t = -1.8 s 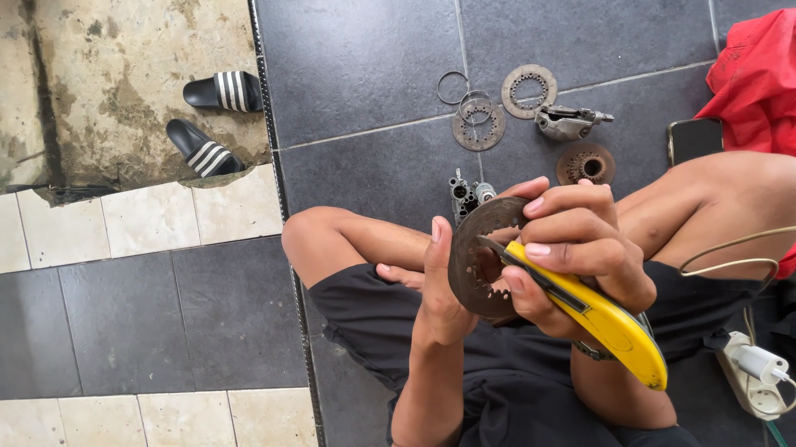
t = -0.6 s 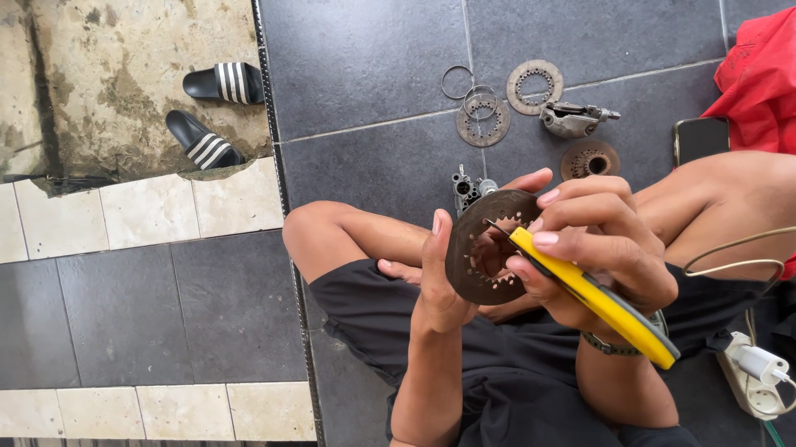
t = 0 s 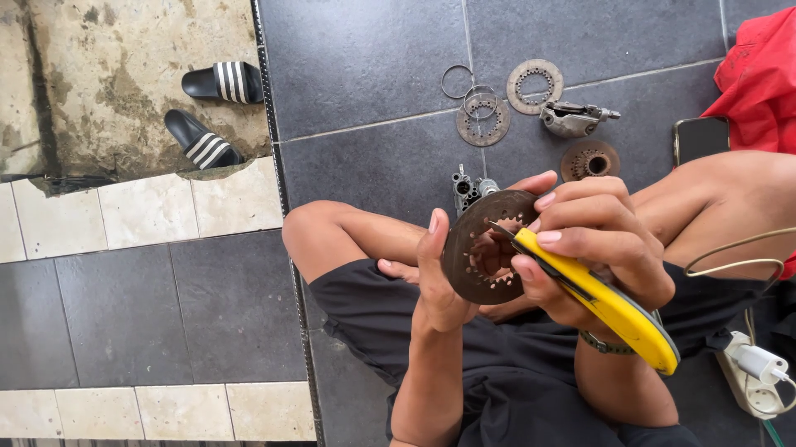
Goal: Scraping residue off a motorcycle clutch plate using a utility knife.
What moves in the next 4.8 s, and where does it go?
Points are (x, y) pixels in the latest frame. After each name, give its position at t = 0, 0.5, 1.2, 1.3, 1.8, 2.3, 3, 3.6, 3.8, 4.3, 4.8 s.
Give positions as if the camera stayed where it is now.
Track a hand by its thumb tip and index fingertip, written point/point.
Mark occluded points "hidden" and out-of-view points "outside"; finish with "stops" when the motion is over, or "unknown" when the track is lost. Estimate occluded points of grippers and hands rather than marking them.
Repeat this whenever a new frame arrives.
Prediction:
left hand: (442, 214)/(524, 194) (440, 211)/(539, 184) (436, 214)/(505, 227) (438, 216)/(500, 232) (436, 212)/(494, 242) (436, 213)/(500, 232) (437, 211)/(487, 245) (434, 212)/(484, 250) (438, 212)/(527, 233) (439, 215)/(508, 230) (438, 213)/(505, 230)
right hand: (517, 258)/(554, 242) (505, 261)/(533, 236) (505, 269)/(526, 248) (503, 272)/(523, 252) (503, 269)/(516, 248) (505, 271)/(515, 249) (503, 268)/(517, 246) (503, 269)/(516, 250) (514, 269)/(533, 248) (508, 268)/(524, 249) (511, 267)/(524, 248)

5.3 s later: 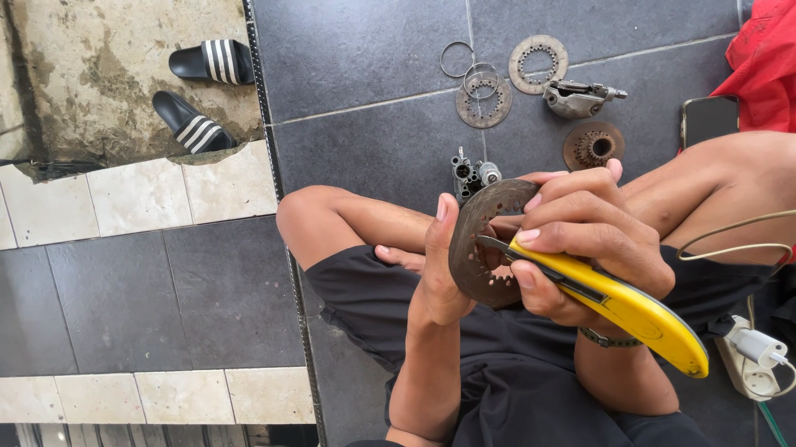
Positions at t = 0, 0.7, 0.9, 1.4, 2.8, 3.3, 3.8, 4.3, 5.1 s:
dark brown clutch plate: (498, 242) (499, 240) (498, 241) (497, 240) (494, 239) (492, 232) (491, 228) (491, 224) (488, 222)
yellow utility knife: (606, 297) (605, 297) (598, 298) (595, 294) (595, 291) (591, 288) (589, 287) stops
left hand: (441, 204)/(506, 224) (441, 201)/(523, 207) (444, 198)/(518, 199) (442, 201)/(495, 221) (439, 200)/(519, 202) (438, 195)/(545, 166) (431, 197)/(534, 156) (427, 200)/(527, 151) (426, 202)/(520, 147)
right hand: (515, 262)/(529, 242) (513, 262)/(543, 240) (508, 264)/(532, 247) (504, 265)/(524, 247) (506, 263)/(526, 245) (503, 257)/(525, 241) (503, 258)/(522, 239) (503, 263)/(518, 240) (498, 266)/(513, 240)

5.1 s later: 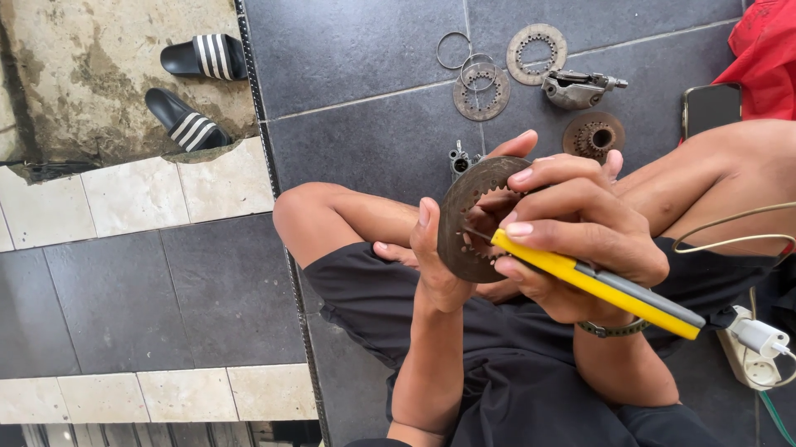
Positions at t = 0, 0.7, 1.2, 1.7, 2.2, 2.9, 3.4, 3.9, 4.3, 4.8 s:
dark brown clutch plate: (488, 220) (490, 221) (495, 212) (492, 211) (493, 211) (489, 211) (488, 214) (488, 216) (493, 214) (501, 204)
yellow utility knife: (590, 281) (591, 279) (590, 273) (583, 266) (583, 262) (576, 262) (581, 263) (582, 271) (586, 266) (599, 257)
left hand: (423, 201)/(520, 142) (426, 213)/(515, 141) (434, 226)/(501, 134) (427, 197)/(498, 139) (428, 199)/(497, 142) (421, 200)/(487, 141) (422, 204)/(488, 145) (425, 214)/(489, 145) (430, 207)/(491, 143) (442, 210)/(483, 134)
right hand: (498, 266)/(513, 240) (502, 257)/(518, 235) (509, 245)/(540, 226) (500, 240)/(524, 222) (501, 239)/(523, 217) (491, 248)/(504, 229) (497, 247)/(514, 228) (497, 262)/(507, 242) (504, 261)/(512, 240) (518, 241)/(532, 220)

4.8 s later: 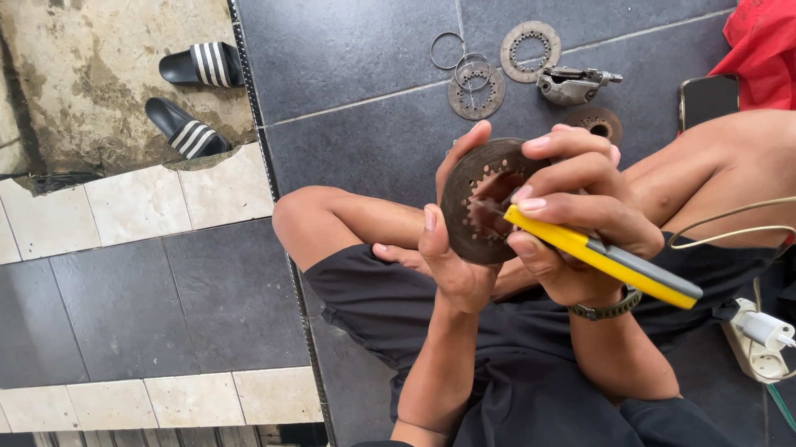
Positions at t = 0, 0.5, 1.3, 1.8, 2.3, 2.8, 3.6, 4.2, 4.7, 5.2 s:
dark brown clutch plate: (495, 201) (496, 205) (491, 209) (497, 216) (529, 206) (529, 206) (490, 208) stops
yellow utility knife: (593, 252) (578, 257) (586, 270) (647, 260) (652, 231) (658, 222) (586, 259) (591, 274) (585, 274) (605, 257)
left hand: (436, 208)/(476, 131) (431, 209)/(471, 148) (426, 213)/(465, 152) (433, 217)/(461, 156) (489, 206)/(498, 159) (445, 194)/(487, 129) (432, 215)/(465, 137) (434, 224)/(475, 142) (436, 216)/(472, 143) (431, 222)/(483, 132)
right hand: (512, 238)/(525, 215) (500, 230)/(520, 212) (498, 259)/(506, 237) (579, 248)/(589, 216) (606, 204)/(614, 166) (603, 190)/(621, 156) (504, 232)/(523, 214) (506, 255)/(516, 236) (499, 266)/(511, 243) (524, 238)/(551, 211)

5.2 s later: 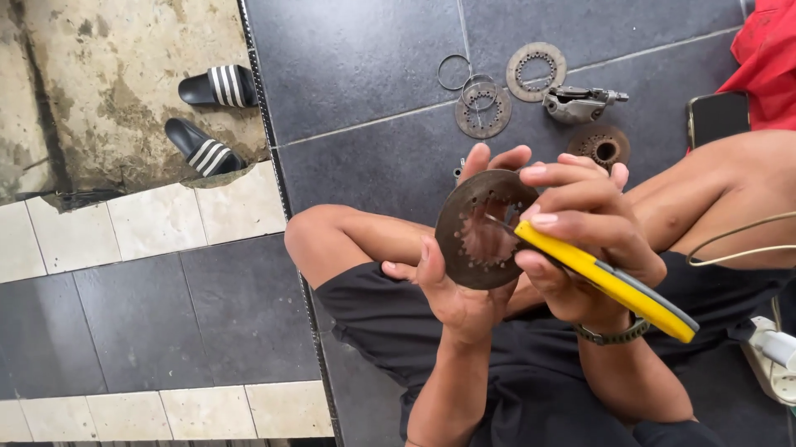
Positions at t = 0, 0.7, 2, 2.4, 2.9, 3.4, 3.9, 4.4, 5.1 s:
dark brown clutch plate: (490, 230) (489, 227) (522, 228) (539, 229) (541, 230) (542, 234) (542, 240) (555, 232) (510, 200)
yellow utility knife: (598, 276) (584, 265) (632, 255) (656, 239) (663, 217) (664, 200) (664, 205) (689, 218) (585, 278)
left hand: (432, 240)/(482, 153) (441, 250)/(489, 156) (469, 239)/(481, 166) (488, 215)/(492, 182) (496, 223)/(488, 198) (479, 222)/(486, 214) (510, 241)/(485, 223) (519, 250)/(501, 200) (489, 235)/(472, 194)
right hand: (520, 256)/(545, 230) (510, 249)/(528, 218) (580, 236)/(599, 200) (619, 217)/(626, 184) (623, 188)/(624, 162) (627, 173)/(618, 150) (622, 179)/(617, 156) (647, 180)/(650, 163) (519, 274)/(535, 223)

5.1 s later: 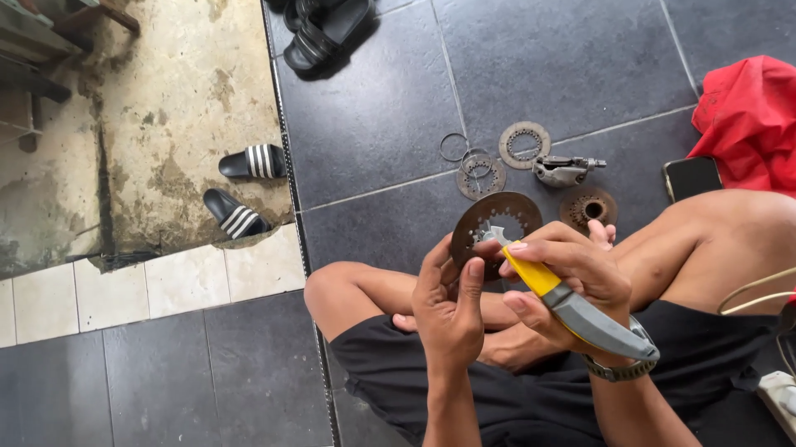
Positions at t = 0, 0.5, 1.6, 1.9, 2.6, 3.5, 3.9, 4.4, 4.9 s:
dark brown clutch plate: (496, 236) (502, 234) (500, 240) (503, 244) (482, 242) (463, 232) (458, 221) (459, 216) (457, 207)
yellow utility knife: (566, 300) (561, 300) (650, 261) (637, 256) (566, 199) (570, 231) (571, 226) (562, 228) (537, 238)
left hand: (480, 266)/(464, 232) (485, 269)/(468, 247) (474, 263)/(453, 216) (462, 254)/(453, 227) (419, 241)/(459, 188) (401, 219)/(453, 179) (403, 205)/(456, 169) (405, 202)/(468, 168) (405, 195)/(462, 161)
right hand: (509, 301)/(517, 252) (506, 297)/(514, 258) (576, 252)/(593, 218) (566, 251)/(578, 217) (506, 208)/(506, 176) (542, 231)/(561, 195) (555, 232)/(553, 199) (529, 237)/(541, 207) (511, 239)/(510, 218)

